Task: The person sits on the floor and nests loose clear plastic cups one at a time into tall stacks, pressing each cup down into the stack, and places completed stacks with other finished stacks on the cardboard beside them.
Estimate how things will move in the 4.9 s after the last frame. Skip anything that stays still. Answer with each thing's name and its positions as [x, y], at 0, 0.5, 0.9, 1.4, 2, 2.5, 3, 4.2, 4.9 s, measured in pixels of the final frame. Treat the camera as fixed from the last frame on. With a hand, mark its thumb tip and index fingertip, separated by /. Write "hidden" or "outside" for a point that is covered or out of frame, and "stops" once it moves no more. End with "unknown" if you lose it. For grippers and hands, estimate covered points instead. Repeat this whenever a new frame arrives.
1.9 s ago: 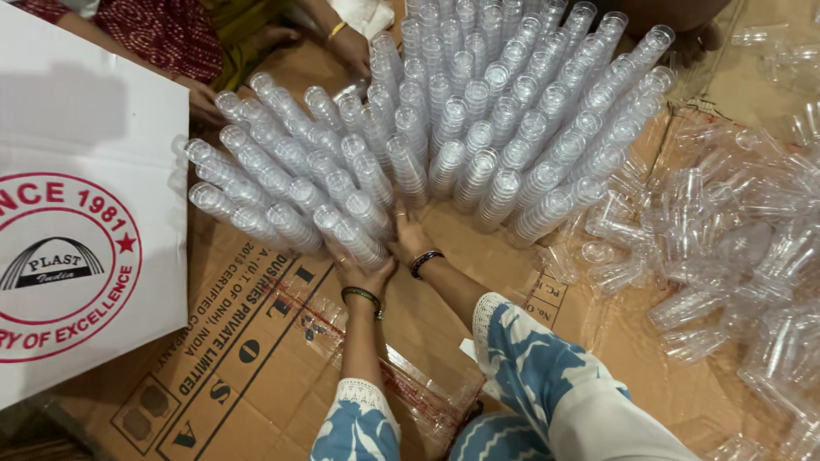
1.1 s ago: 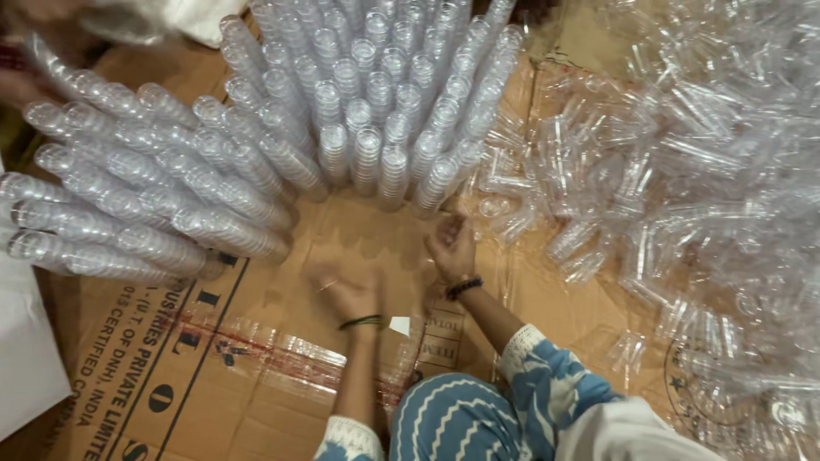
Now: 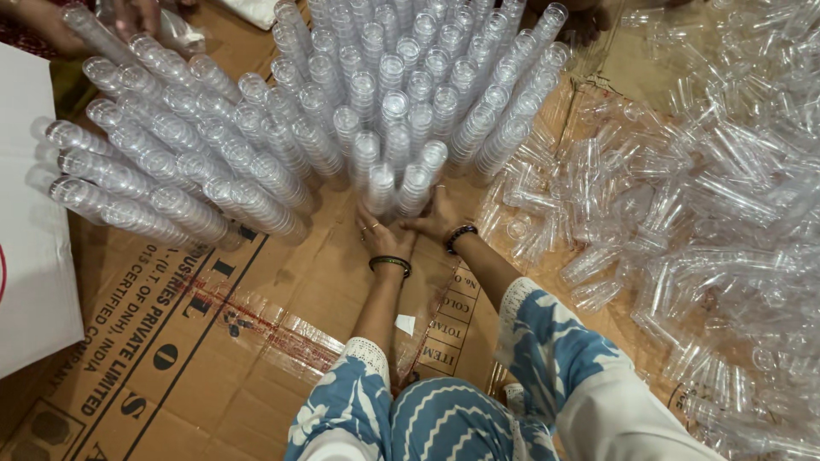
tall stack of clear cups: [379, 190] [367, 206] [366, 206] [365, 213] [313, 229] [313, 228] [289, 218] hidden hidden
tall stack of clear cups: [411, 190] [402, 202] [395, 187] [395, 187] [342, 204] [345, 207] [321, 195] hidden hidden
tall stack of clear cups: [429, 164] [403, 170] [417, 167] [431, 186] [357, 175] [363, 180] [335, 162] hidden hidden
left hand: [417, 224]/[356, 197] [387, 229]/[348, 212] [386, 229]/[348, 215] [382, 234]/[347, 221] [342, 237]/[281, 244] [353, 236]/[263, 240] [336, 228]/[236, 238] [376, 386]/[351, 356] [566, 443]/[556, 409]
right hand: [404, 225]/[430, 177] [397, 227]/[422, 175] [409, 199]/[425, 156] [419, 223]/[427, 196] [347, 239]/[378, 181] [353, 240]/[372, 202] [326, 231]/[359, 176] outside outside

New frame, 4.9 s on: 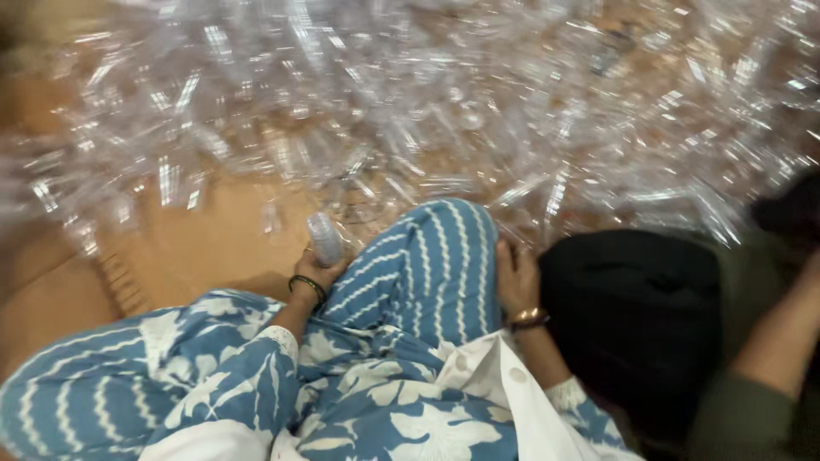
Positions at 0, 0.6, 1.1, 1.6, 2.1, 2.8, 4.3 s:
short stack of clear cups: [325, 239] [322, 262] [339, 285] stops
heap of loose clear cups: [346, 77] [346, 77] [346, 77] outside [237, 42] [260, 144] [280, 189]
left hand: [346, 257]/[330, 246] [337, 267]/[341, 254] [202, 11]/outside outside [241, 7]/[233, 12] [226, 206]/[236, 194] [288, 162]/[264, 153]
right hand: [496, 245]/[496, 234] [464, 169]/[457, 172] outside outside unknown

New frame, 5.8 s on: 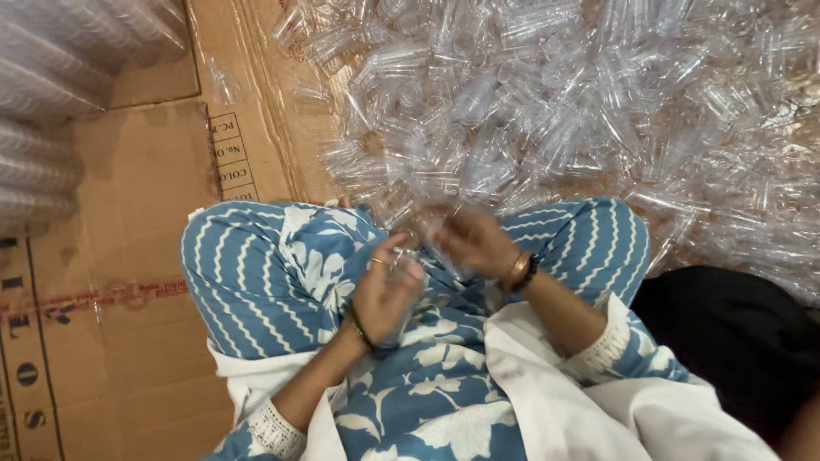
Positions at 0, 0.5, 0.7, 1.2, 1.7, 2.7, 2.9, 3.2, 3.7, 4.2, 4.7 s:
stack of nested clear cups: [405, 275] [382, 277] [389, 247] [303, 210] [319, 255] [364, 256] [354, 251] [379, 248] [335, 237] [365, 246] [377, 257]
clear plastic cup: hidden hidden hidden hidden hidden hidden hidden hidden [395, 73] [415, 127] hidden
left hand: [412, 270]/[404, 234] [386, 244]/[388, 215] [396, 246]/[388, 207] [262, 164]/[301, 155] [309, 203]/[327, 181] [364, 217]/[372, 188] [351, 209]/[358, 189] [389, 238]/[381, 194] [308, 200]/[352, 196] [349, 206]/[384, 199] [357, 220]/[408, 225]
right hand: [437, 235]/[427, 214] [427, 220]/[419, 195] [430, 238]/[429, 211] [429, 242]/[425, 209] [406, 252]/[401, 235] [407, 182]/[399, 172] [403, 162]/[402, 146] [416, 206]/[412, 201] [396, 90]/[401, 78] [431, 124]/[436, 108] [457, 164]/[449, 134]

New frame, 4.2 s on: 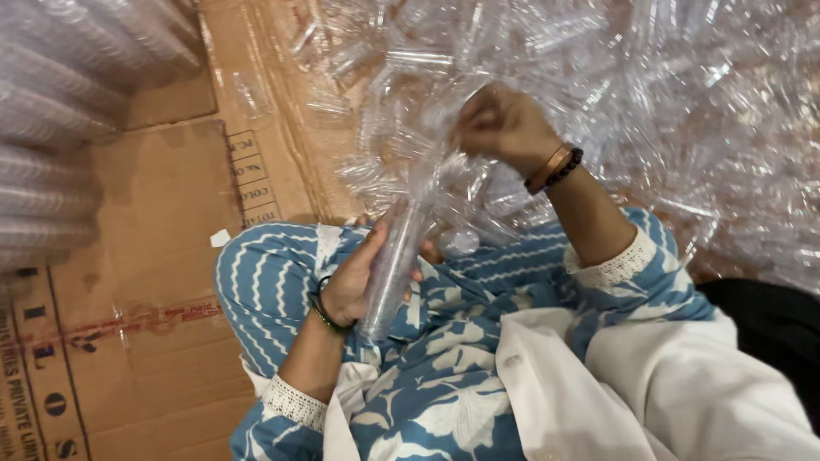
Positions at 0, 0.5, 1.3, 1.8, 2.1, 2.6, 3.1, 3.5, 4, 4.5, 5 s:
stack of nested clear cups: [395, 266] [410, 279] [417, 232] [437, 273] [411, 314] [359, 278] [369, 280] [417, 314] [428, 270] [439, 247] [436, 245]
clear plastic cup: hidden hidden hidden hidden [502, 217] [529, 254] hidden hidden hidden hidden hidden
left hand: [378, 227]/[412, 218] [388, 241]/[441, 246] [406, 286]/[378, 239] [448, 299]/[427, 245] [392, 289]/[409, 242] [317, 238]/[369, 224] [332, 241]/[376, 225] [393, 266]/[444, 270] [406, 290]/[425, 270] [436, 292]/[418, 238] [428, 286]/[423, 242]
right hand: [459, 141]/[463, 124] [488, 182]/[479, 151] [497, 194]/[484, 175] [469, 241]/[454, 227] [546, 194]/[517, 183] [533, 228]/[523, 204] [455, 250]/[455, 226] [461, 243]/[446, 226] [489, 223]/[484, 196] [500, 223]/[497, 197] [475, 229]/[490, 184]

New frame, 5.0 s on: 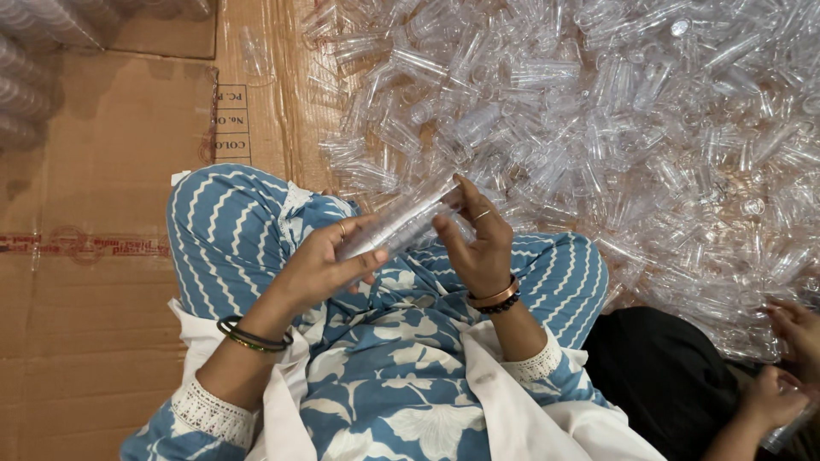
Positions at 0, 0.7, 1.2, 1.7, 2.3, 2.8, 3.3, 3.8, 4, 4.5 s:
stack of nested clear cups: [400, 223] [395, 217] [344, 205] [357, 225] [376, 258] [378, 254] [380, 252] [377, 263] [395, 240] [376, 223]
left hand: [385, 257]/[387, 222] [381, 272]/[359, 208] [341, 259]/[311, 200] [339, 263]/[351, 228] [353, 265]/[379, 254] [345, 240]/[381, 264] [344, 240]/[380, 261] [382, 280]/[387, 221] [395, 279]/[386, 208] [377, 259]/[362, 195]
right hand: [438, 214]/[459, 177] [401, 252]/[459, 172] [345, 248]/[402, 147] [408, 187]/[401, 157] [425, 233]/[442, 196] [421, 238]/[446, 193] [401, 263]/[450, 191] [405, 270]/[438, 197] [417, 239]/[432, 195] [405, 210]/[419, 179]

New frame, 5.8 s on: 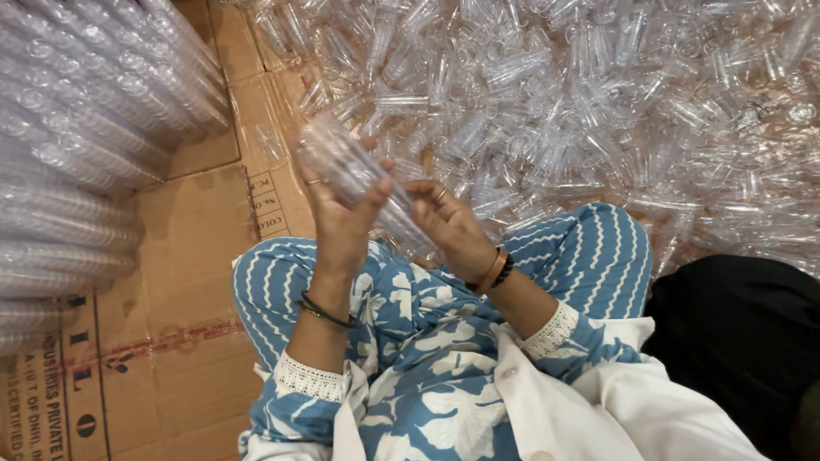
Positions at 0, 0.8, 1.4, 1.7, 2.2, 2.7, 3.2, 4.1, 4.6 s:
stack of nested clear cups: [369, 187] [304, 192] [252, 182] [161, 202] [137, 279] [104, 265] stops
clear plastic cup: [269, 143] [269, 143] [269, 143] [269, 143] [269, 143] [269, 143] [275, 145] [353, 224] [333, 253]
clear plastic cup: hidden hidden hidden hidden hidden hidden hidden [402, 170] [342, 242]
left hand: [381, 185]/[298, 134] [232, 168]/[269, 125] [228, 183]/[261, 138] [199, 201]/[228, 157] [151, 272]/[158, 254] [207, 253]/[220, 238] [304, 152]/[295, 144] [384, 235]/[355, 203] [313, 224]/[339, 207]
right hand: [420, 208]/[409, 192] [379, 277]/[390, 232] [361, 269]/[370, 246] [334, 287]/[325, 273] [364, 240]/[357, 213] [347, 154]/[332, 145] [441, 158]/[442, 157] [404, 174]/[410, 171] [398, 222]/[395, 213]

